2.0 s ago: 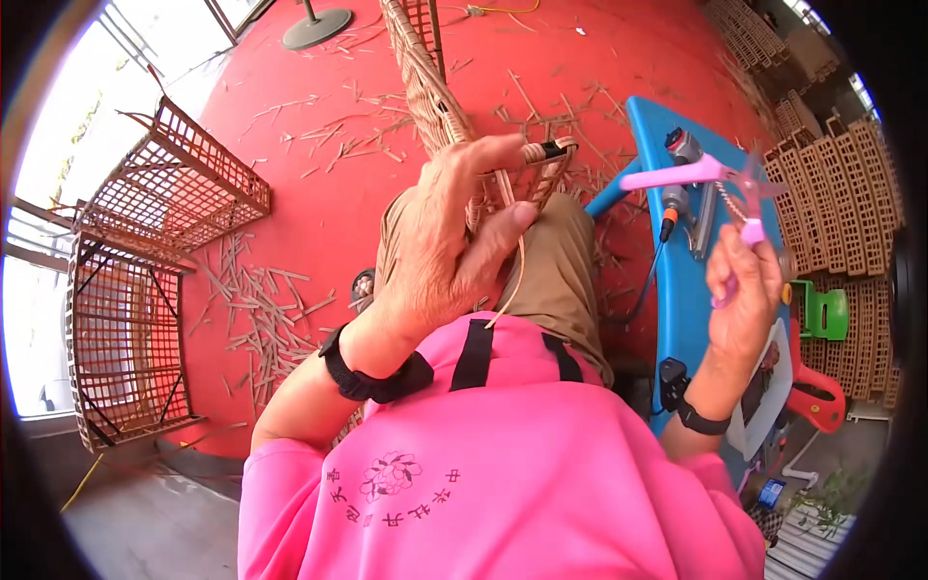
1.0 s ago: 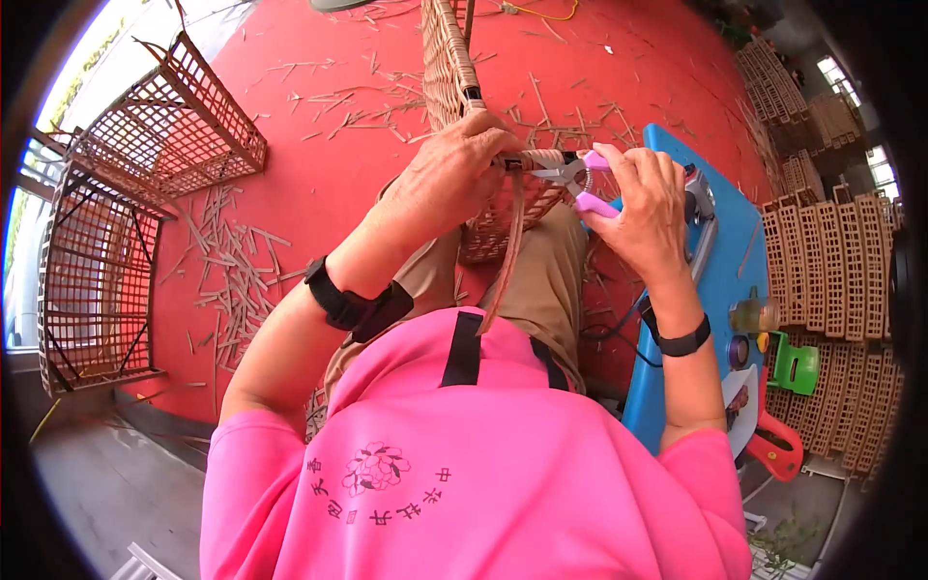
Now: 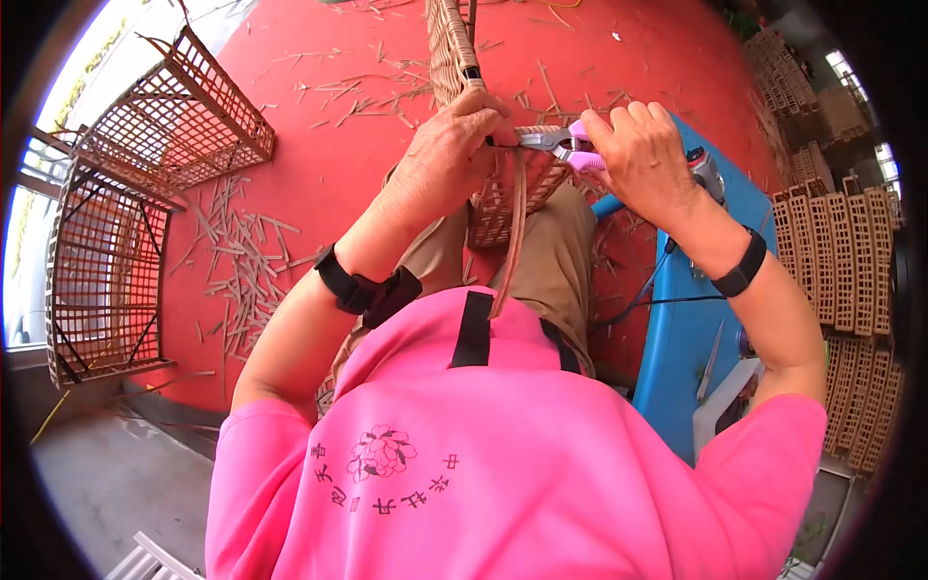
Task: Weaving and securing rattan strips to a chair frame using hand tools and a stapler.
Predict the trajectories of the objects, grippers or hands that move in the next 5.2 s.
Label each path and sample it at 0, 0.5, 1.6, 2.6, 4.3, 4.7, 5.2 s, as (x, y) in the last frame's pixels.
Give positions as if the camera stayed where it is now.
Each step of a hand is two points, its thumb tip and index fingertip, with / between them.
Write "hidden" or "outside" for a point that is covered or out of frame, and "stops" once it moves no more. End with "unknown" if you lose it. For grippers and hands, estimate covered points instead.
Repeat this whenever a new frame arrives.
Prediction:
woven rattan chair frame: (476, 94) (488, 106) (481, 129) (488, 133) (489, 126) (485, 133) (478, 123)
pink-handled pruning shears: (568, 146) (747, 242) (707, 296) stops
long tan rattan strip: (518, 232) (520, 241) (506, 48) hidden hidden hidden hidden
left hand: (476, 144)/(506, 138) (504, 168)/(532, 140) (500, 103)/(482, 101) (507, 132)/(511, 103) (489, 138)/(496, 112) (503, 149)/(502, 127) (491, 130)/(502, 123)
right hand: (583, 150)/(602, 137) (732, 223)/(743, 228) (517, 153)/(509, 121) (520, 169)/(495, 153) (498, 175)/(505, 203) (501, 191)/(501, 213) (516, 204)/(508, 189)

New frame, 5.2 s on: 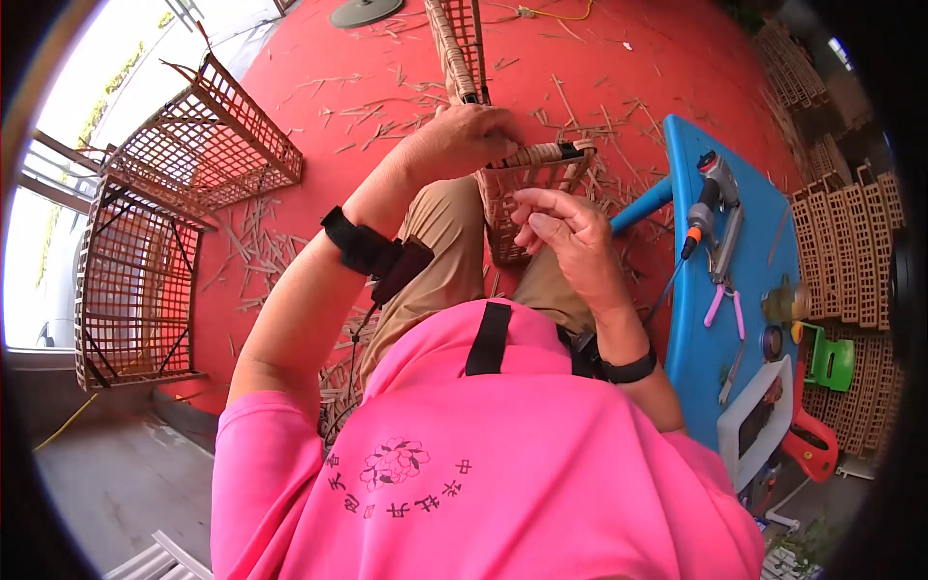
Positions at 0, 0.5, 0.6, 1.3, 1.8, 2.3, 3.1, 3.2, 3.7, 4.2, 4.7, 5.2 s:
long tan rattan strip: hidden hidden hidden hidden (405, 112) (438, 103) (442, 100) (441, 99) (441, 100) (442, 102) (444, 99) (456, 103)
left hand: (505, 148)/(516, 141) (505, 148)/(512, 141) (505, 148)/(512, 141) (495, 144)/(493, 149) (456, 150)/(463, 159) (468, 136)/(471, 148) (485, 153)/(483, 151) (484, 152)/(482, 150) (483, 150)/(482, 155) (483, 149)/(483, 157) (479, 142)/(471, 138) (485, 168)/(484, 159)
right hand: (531, 216)/(523, 203) (538, 204)/(517, 184) (529, 205)/(512, 185) (509, 212)/(510, 196) (512, 212)/(509, 201) (508, 218)/(507, 206) (505, 208)/(505, 200) (505, 207)/(503, 198) (507, 211)/(498, 203) (504, 208)/(495, 202) (496, 189)/(487, 185) (512, 197)/(522, 175)

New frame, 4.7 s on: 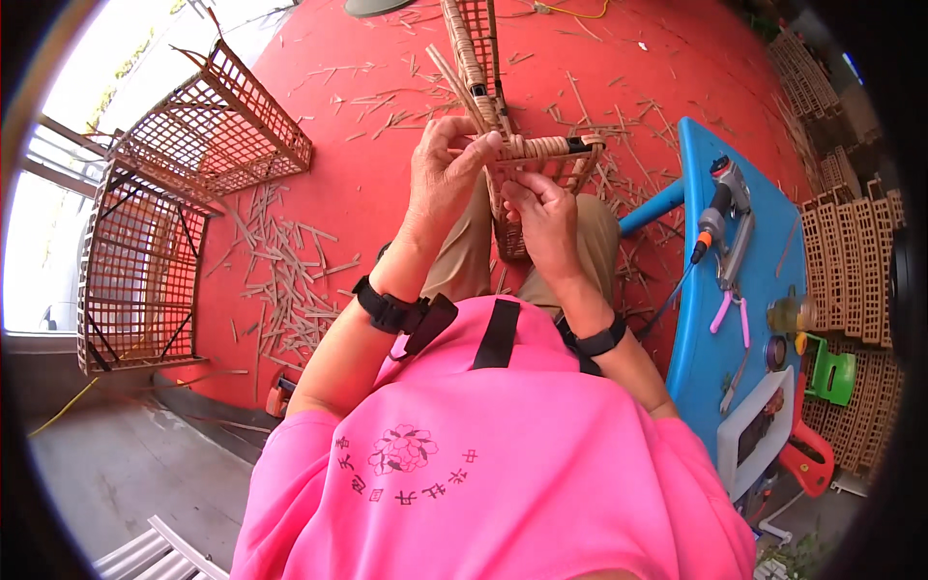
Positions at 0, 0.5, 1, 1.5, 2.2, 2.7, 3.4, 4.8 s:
woven rattan chair frame: (500, 128) (500, 125) (500, 135) (504, 144) (498, 125) (513, 140) (470, 134) (479, 124)
long tan rattan strip: (458, 90) (470, 95) (468, 88) (498, 95) (483, 82) (501, 123) (543, 239) (515, 268)
left hand: (493, 135)/(484, 131) (498, 162)/(497, 153) (464, 123)/(460, 124) (490, 56)/(491, 58) (519, 96)/(492, 100) (516, 126)/(475, 109) (490, 156)/(519, 185) (513, 187)/(494, 159)
right hand: (507, 184)/(499, 180) (524, 193)/(535, 171) (517, 138)/(518, 143) (511, 140)/(505, 138) (545, 115)/(525, 111) (521, 144)/(503, 148) (582, 144)/(560, 148) (527, 171)/(524, 195)

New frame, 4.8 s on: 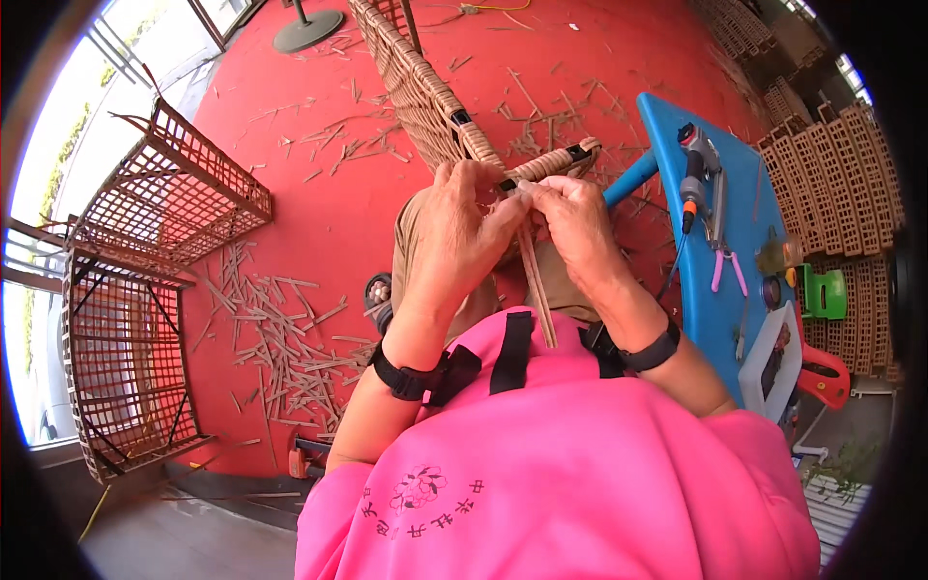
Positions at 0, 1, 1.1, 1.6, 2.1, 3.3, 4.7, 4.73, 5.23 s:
woven rattan chair frame: (467, 142) (475, 132) (470, 134) (470, 130) (477, 130) (475, 121) (470, 141) (470, 143) (476, 153)
pointed metal weaving tool: (741, 333) (741, 333) (741, 333) (741, 333) (741, 333) (741, 333) (741, 333) (741, 333) (764, 292)
long tan rattan strip: (536, 283) (492, 225) (486, 233) (454, 273) (490, 201) (504, 248) (443, 288) (445, 294) (511, 305)
left hand: (517, 202)/(489, 176) (510, 209)/(488, 169) (512, 206)/(486, 173) (507, 199)/(486, 173) (473, 211)/(480, 190) (501, 176)/(487, 155) (468, 185)/(448, 195) (472, 188)/(452, 195) (525, 223)/(494, 222)
right hand: (525, 183)/(523, 206) (522, 182)/(518, 200) (525, 178)/(517, 203) (521, 179)/(519, 199) (521, 169)/(524, 194) (518, 171)/(521, 181) (604, 196)/(608, 176) (644, 209)/(649, 190) (743, 340)/(747, 338)

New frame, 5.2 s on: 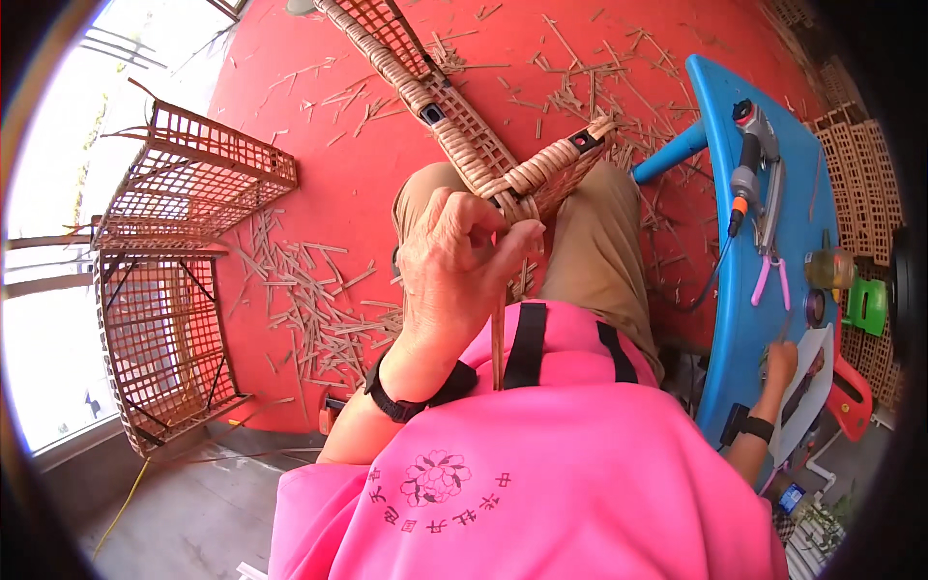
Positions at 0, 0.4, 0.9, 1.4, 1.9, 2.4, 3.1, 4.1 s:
woven rattan chair frame: (467, 145) (453, 141) (447, 145) (449, 145) (447, 143) (447, 144) (454, 146) (454, 139)
pointed metal weaving tool: (804, 318) (833, 283) (593, 218) (585, 229) (558, 233) (555, 221) (548, 216) (542, 217)
long tan rattan strip: (499, 333) (487, 338) (509, 206) (502, 206) (495, 206) (499, 230) (525, 308) (504, 290)
left hand: (526, 231)/(486, 232) (531, 239)/(507, 222) (556, 264)/(552, 242) (552, 259)/(544, 253) (541, 264)/(547, 251) (531, 238)/(491, 220) (505, 207)/(499, 212) (502, 196)/(494, 205)
right hand: (777, 343)/(781, 341) (819, 294)/(818, 281) (634, 285)/(619, 210) (633, 277)/(612, 222) (584, 287)/(571, 226) (572, 279)/(570, 222) (568, 275)/(560, 223) (555, 277)/(551, 225)

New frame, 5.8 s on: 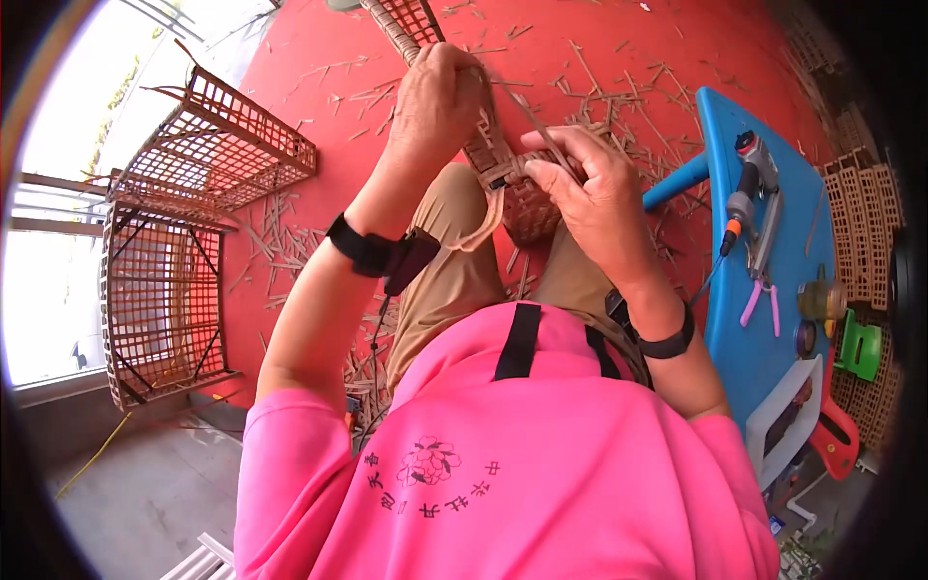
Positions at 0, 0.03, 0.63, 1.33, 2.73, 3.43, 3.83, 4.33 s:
woven rattan chair frame: (486, 138) (485, 136) (456, 128) (479, 169) (510, 115) (490, 163) (490, 168) (472, 168)
gray pneumatic stapler: (753, 191) (753, 191) (753, 191) (753, 191) (753, 191) (754, 183) (768, 186) (550, 262)
pointed metal weaving tool: (548, 141) (530, 135) (478, 137) (519, 177) hidden hidden hidden hidden
left hand: (469, 76)/(463, 67) (462, 76)/(457, 67) (411, 113)/(431, 102) (446, 135)/(464, 143) (508, 179)/(503, 170) (508, 185)/(509, 185) (511, 182)/(513, 180) (534, 170)/(536, 165)
right hand: (535, 168)/(540, 148) (528, 170)/(534, 148) (502, 182)/(501, 173) (538, 244)/(523, 219) (767, 342)/(790, 336) (733, 184)/(756, 184) (794, 233)/(787, 201) (669, 387)/(678, 351)

